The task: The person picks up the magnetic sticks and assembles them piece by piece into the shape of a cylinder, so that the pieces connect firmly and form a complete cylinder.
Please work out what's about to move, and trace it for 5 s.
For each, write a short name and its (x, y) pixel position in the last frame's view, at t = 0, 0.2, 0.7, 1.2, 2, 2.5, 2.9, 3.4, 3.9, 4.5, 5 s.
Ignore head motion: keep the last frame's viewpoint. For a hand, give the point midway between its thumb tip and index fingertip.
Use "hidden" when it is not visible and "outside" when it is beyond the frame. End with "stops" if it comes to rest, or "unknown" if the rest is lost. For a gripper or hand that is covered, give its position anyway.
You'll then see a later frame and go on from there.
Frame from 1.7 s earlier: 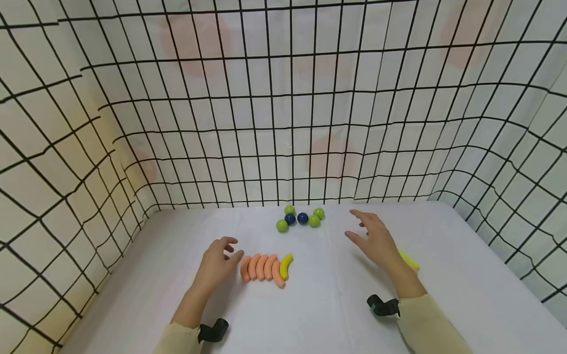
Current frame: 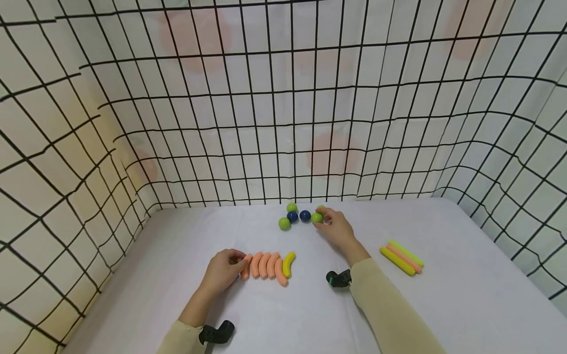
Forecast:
green magnetic ball: (316, 218) (316, 221) (318, 224) (325, 229) (333, 234) (330, 235) (324, 238) (321, 240) stops
curved pink magnetic stick: (245, 266) (245, 266) (245, 264) (243, 263) (280, 235) (297, 239) (301, 240) stops
left hand: (251, 259) (250, 260) (250, 263) (251, 258) (286, 232) (303, 236) stops
right hand: (319, 216) (320, 219) (322, 223) (328, 228) (334, 232) (332, 232) (325, 236) (322, 238) stops

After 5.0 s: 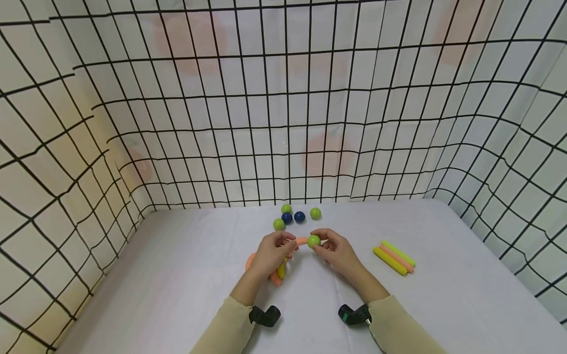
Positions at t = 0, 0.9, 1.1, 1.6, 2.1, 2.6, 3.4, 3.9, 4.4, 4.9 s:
green magnetic ball: (314, 241) (306, 254) (306, 258) (305, 261) (308, 254) (311, 250) stops
curved pink magnetic stick: (299, 242) (295, 241) (298, 243) (301, 242) (313, 235) (323, 233) stops
left hand: (300, 240) (300, 238) (303, 240) (305, 238) (297, 234) (264, 240) (253, 257) stops
right hand: (315, 241) (307, 250) (306, 253) (306, 252) (314, 245) (318, 242) stops

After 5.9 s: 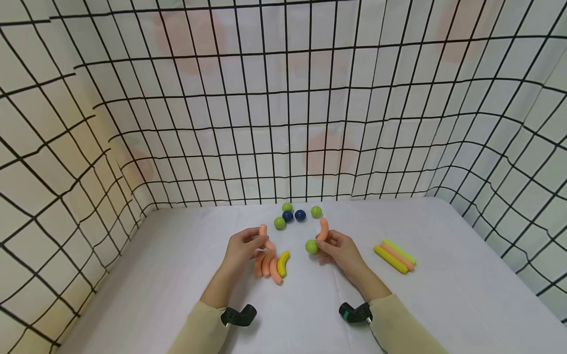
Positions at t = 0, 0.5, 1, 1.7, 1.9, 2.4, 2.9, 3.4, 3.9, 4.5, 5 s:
green magnetic ball: (312, 247) (311, 248) (311, 247) (310, 247) (310, 247) (313, 246) (318, 246) (320, 245) (325, 249) stops
curved pink magnetic stick: (265, 238) (288, 235) (293, 238) (292, 238) (292, 239) (294, 241) (302, 247) (306, 251) (312, 257) (312, 259) (315, 262)
left hand: (270, 233) (292, 230) (297, 234) (299, 238) (300, 240) (302, 242) (299, 238) (303, 244) (308, 252) (305, 248) (284, 223)

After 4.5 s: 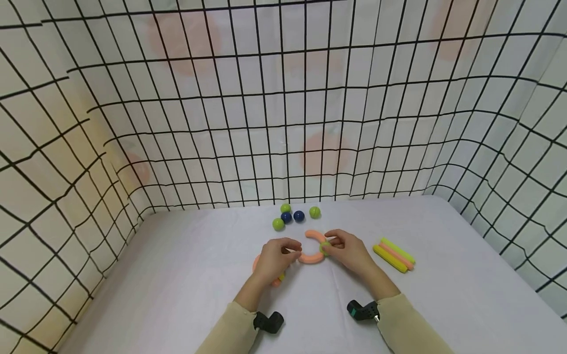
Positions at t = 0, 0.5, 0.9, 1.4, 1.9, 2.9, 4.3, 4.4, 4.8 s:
green magnetic ball: (278, 224) (278, 224) (278, 224) (279, 224) (277, 224) (289, 220) (300, 239) stops
left hand: (305, 249) (282, 224) (282, 219) (283, 219) (283, 223) (295, 219) (305, 238) stops

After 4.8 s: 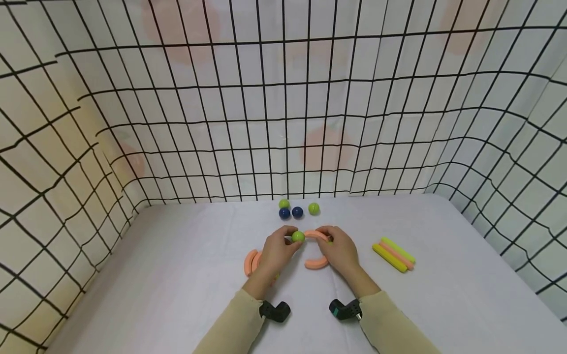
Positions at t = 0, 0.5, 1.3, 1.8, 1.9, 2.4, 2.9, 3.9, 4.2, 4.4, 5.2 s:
green magnetic ball: hidden (330, 240) (329, 244) (332, 242) (332, 243) (331, 249) (334, 251) stops
left hand: (304, 236) (303, 236) (303, 235) (298, 233) (297, 232) (297, 232) (296, 230) (288, 208) (290, 211) (290, 213) (282, 210)
right hand: (321, 234) (320, 233) (321, 235) (325, 234) (325, 232) (325, 247) (325, 258) stops

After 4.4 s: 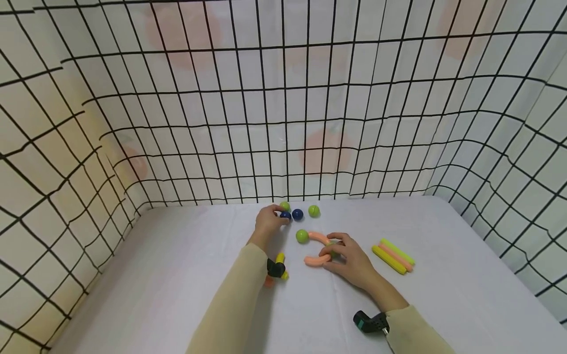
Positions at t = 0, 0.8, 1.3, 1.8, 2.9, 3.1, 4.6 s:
dark blue magnetic ball: (285, 216) (278, 211) (291, 223) (302, 242) (299, 255) stops
left hand: (290, 215) (283, 212) (297, 220) (308, 240) (304, 253) (304, 253) (284, 236)

